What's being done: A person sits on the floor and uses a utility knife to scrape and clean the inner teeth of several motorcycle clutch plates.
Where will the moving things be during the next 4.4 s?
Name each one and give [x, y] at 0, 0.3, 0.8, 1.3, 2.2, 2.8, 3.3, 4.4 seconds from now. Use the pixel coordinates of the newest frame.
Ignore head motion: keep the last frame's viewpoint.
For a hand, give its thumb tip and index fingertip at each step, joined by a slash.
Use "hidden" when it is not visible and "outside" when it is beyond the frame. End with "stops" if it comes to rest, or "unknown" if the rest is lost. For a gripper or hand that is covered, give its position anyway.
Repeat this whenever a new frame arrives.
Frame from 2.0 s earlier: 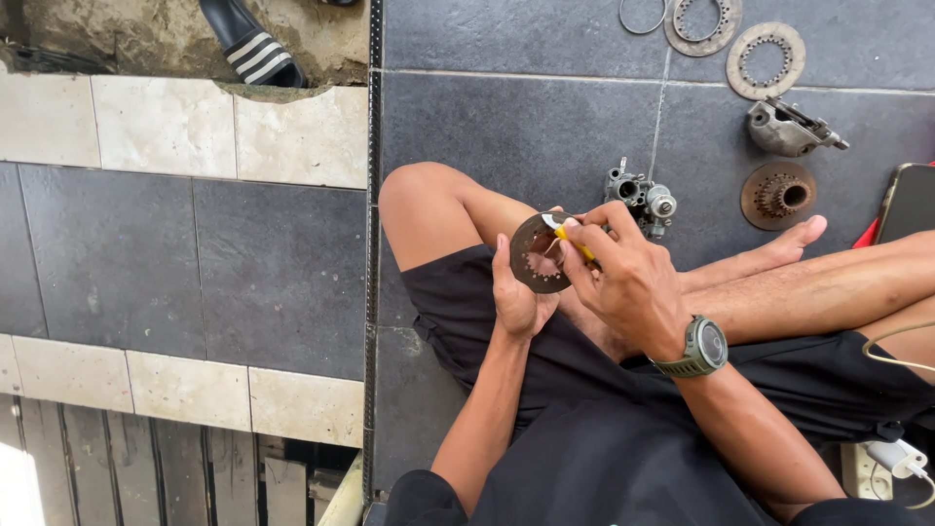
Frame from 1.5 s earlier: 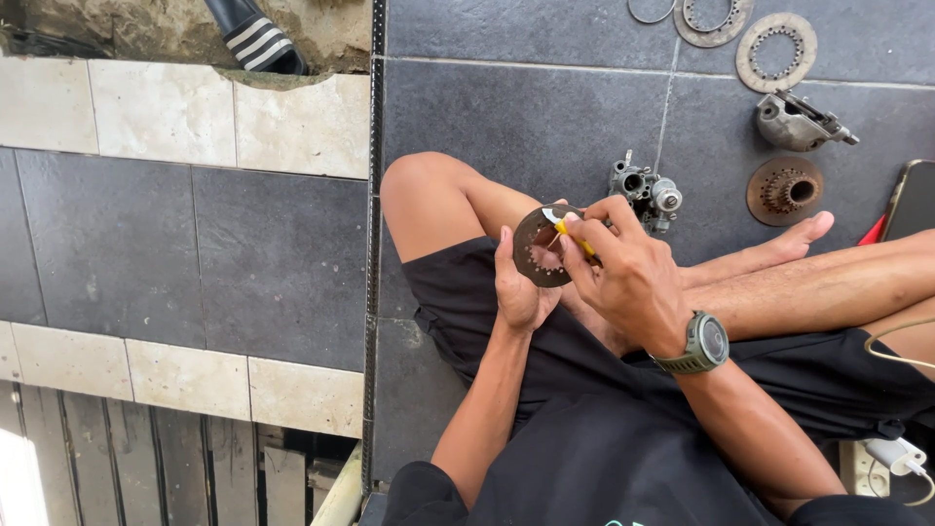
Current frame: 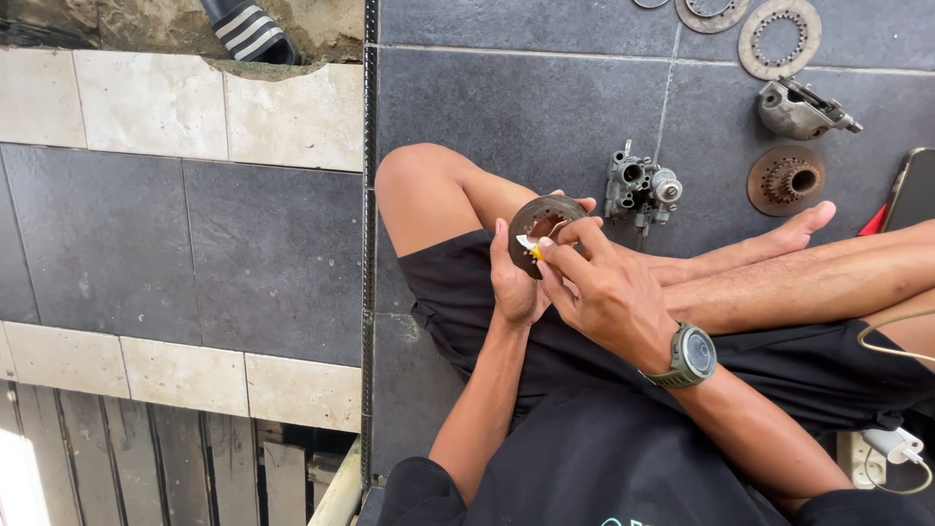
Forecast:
yellow utility knife: [549, 262] [553, 262] [571, 245] [566, 248] [567, 250] [556, 264] [610, 223] [603, 225]
left hand: [491, 222]/[561, 189] [492, 223]/[561, 189] [498, 222]/[564, 186] [494, 224]/[555, 189] [497, 232]/[550, 189] [490, 230]/[555, 191] [495, 216]/[558, 183] [524, 212]/[583, 191]
right hand: [546, 263]/[544, 252] [549, 262]/[548, 252] [565, 239]/[568, 230] [557, 246]/[560, 237] [557, 245]/[560, 237] [546, 264]/[543, 251] [598, 217]/[585, 195] [582, 219]/[601, 223]

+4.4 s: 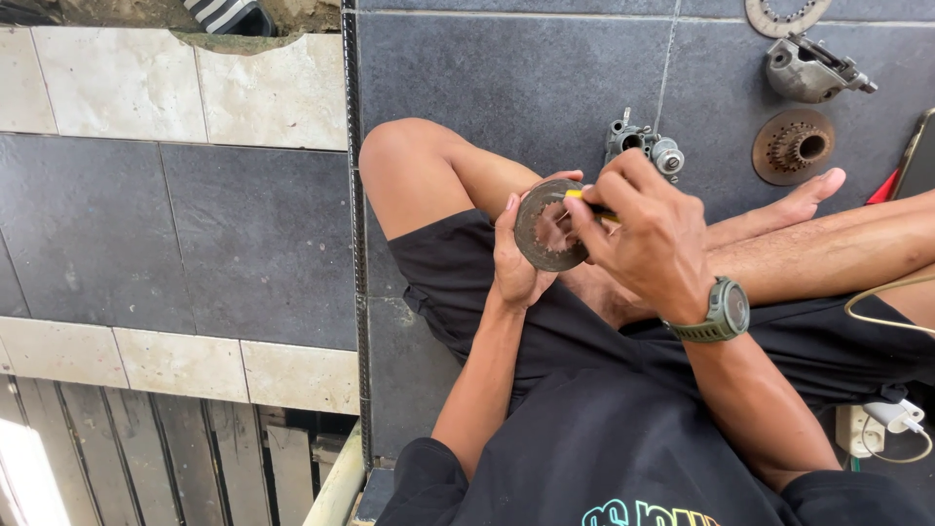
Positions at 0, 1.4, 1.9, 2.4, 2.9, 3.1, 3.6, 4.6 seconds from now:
left hand: [513, 193]/[574, 169] [511, 193]/[568, 185] [512, 192]/[559, 207] [512, 185]/[580, 204] [512, 185]/[585, 204] [512, 186]/[590, 193] [515, 181]/[582, 198] [521, 188]/[588, 218]
right hand: [573, 199]/[593, 202] [562, 200]/[599, 196] [562, 210]/[594, 205] [563, 210]/[599, 206] [569, 206]/[607, 201] [568, 209]/[604, 203] [564, 212]/[597, 208] [565, 217]/[599, 215]

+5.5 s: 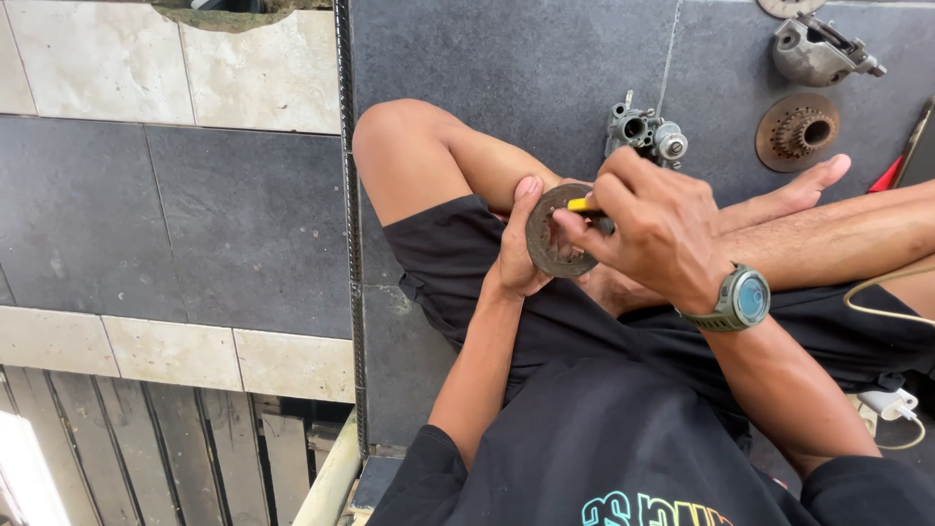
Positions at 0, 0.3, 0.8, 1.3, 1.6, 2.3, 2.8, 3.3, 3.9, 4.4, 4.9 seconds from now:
yellow utility knife: [592, 209] [592, 211] [590, 215] [586, 230] [624, 191] [612, 191] [600, 201] [593, 217] [595, 218] [595, 217] [599, 204]
left hand: [524, 172]/[586, 215] [527, 175]/[586, 212] [533, 180]/[586, 206] [523, 186]/[579, 191] [515, 177]/[602, 178] [531, 160]/[589, 217] [530, 179]/[594, 208] [539, 175]/[598, 214] [542, 174]/[599, 215] [544, 172]/[584, 230] [542, 170]/[591, 228]
right hand: [568, 206]/[607, 206] [566, 205]/[606, 208] [568, 216]/[603, 212] [561, 233]/[595, 230] [595, 190]/[635, 186] [581, 186]/[615, 186] [569, 205]/[605, 201] [568, 218]/[601, 215] [569, 218]/[609, 214] [577, 220]/[610, 218] [578, 207]/[614, 205]

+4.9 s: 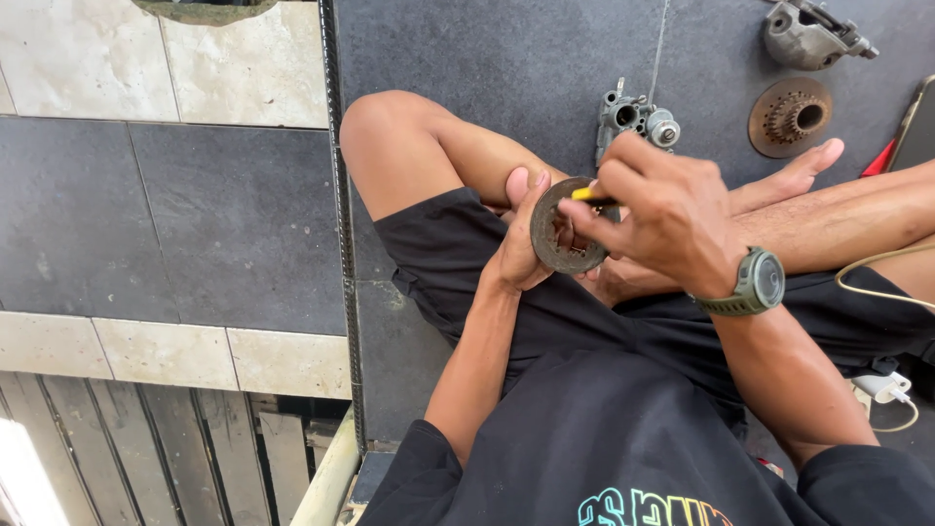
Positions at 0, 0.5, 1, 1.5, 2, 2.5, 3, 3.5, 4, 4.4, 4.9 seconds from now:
yellow utility knife: [596, 197] [592, 196] [594, 185] [594, 190] [594, 190] [597, 186] [605, 180] [596, 188] [608, 180] [595, 193] [600, 188]
left hand: [537, 163]/[588, 222] [546, 182]/[594, 209] [544, 167]/[589, 211] [555, 159]/[578, 216] [552, 166]/[580, 214] [563, 162]/[581, 219] [561, 157]/[581, 219] [538, 162]/[578, 224] [560, 183]/[608, 192] [557, 163]/[583, 218] [553, 187]/[601, 196]
right hand: [574, 201]/[611, 199] [564, 197]/[600, 198] [563, 182]/[602, 189] [564, 187]/[603, 191] [562, 186]/[606, 190] [566, 183]/[607, 188] [572, 174]/[613, 178] [562, 184]/[603, 191] [572, 174]/[619, 180] [563, 191]/[602, 195] [569, 180]/[611, 191]

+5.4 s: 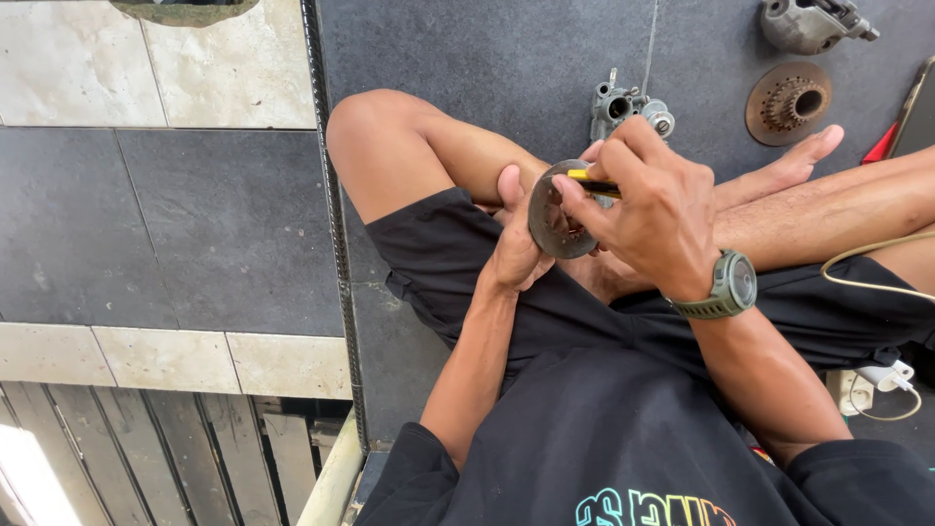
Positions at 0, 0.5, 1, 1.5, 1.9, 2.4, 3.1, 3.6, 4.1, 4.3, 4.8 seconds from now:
left hand: [547, 183]/[592, 182] [532, 203]/[566, 178] [548, 188]/[581, 144] [545, 189]/[581, 143] [548, 188]/[581, 142] [544, 185]/[577, 139] [548, 191]/[573, 143] [535, 180]/[569, 138] [533, 179]/[570, 138] [541, 186]/[572, 138] [525, 177]/[570, 140]
right hand: [557, 176]/[602, 180] [547, 190]/[584, 191] [545, 181]/[578, 175] [558, 171]/[601, 172] [555, 175]/[599, 177] [556, 173]/[597, 176] [553, 180]/[594, 180] [545, 193]/[587, 188] [546, 189]/[584, 186] [556, 169]/[598, 169] [545, 179]/[592, 179]

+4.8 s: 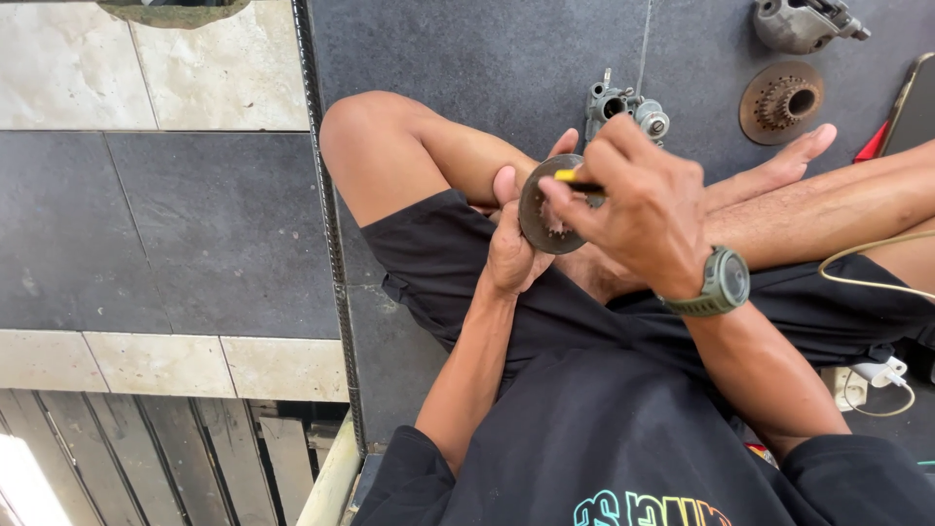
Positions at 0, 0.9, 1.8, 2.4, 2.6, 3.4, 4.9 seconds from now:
yellow utility knife: [583, 181] [579, 186] [615, 186] [559, 217] [554, 218] [555, 217] [638, 165]
left hand: [523, 176]/[568, 139] [534, 184]/[569, 141] [517, 176]/[575, 143] [519, 176]/[579, 149] [509, 175]/[579, 147] [516, 177]/[577, 147] [474, 171]/[588, 143]
right hand: [544, 179]/[591, 178] [543, 185]/[588, 182] [596, 189]/[612, 167] [545, 221]/[553, 209] [536, 216]/[546, 202] [536, 210]/[561, 213] [619, 165]/[637, 141]

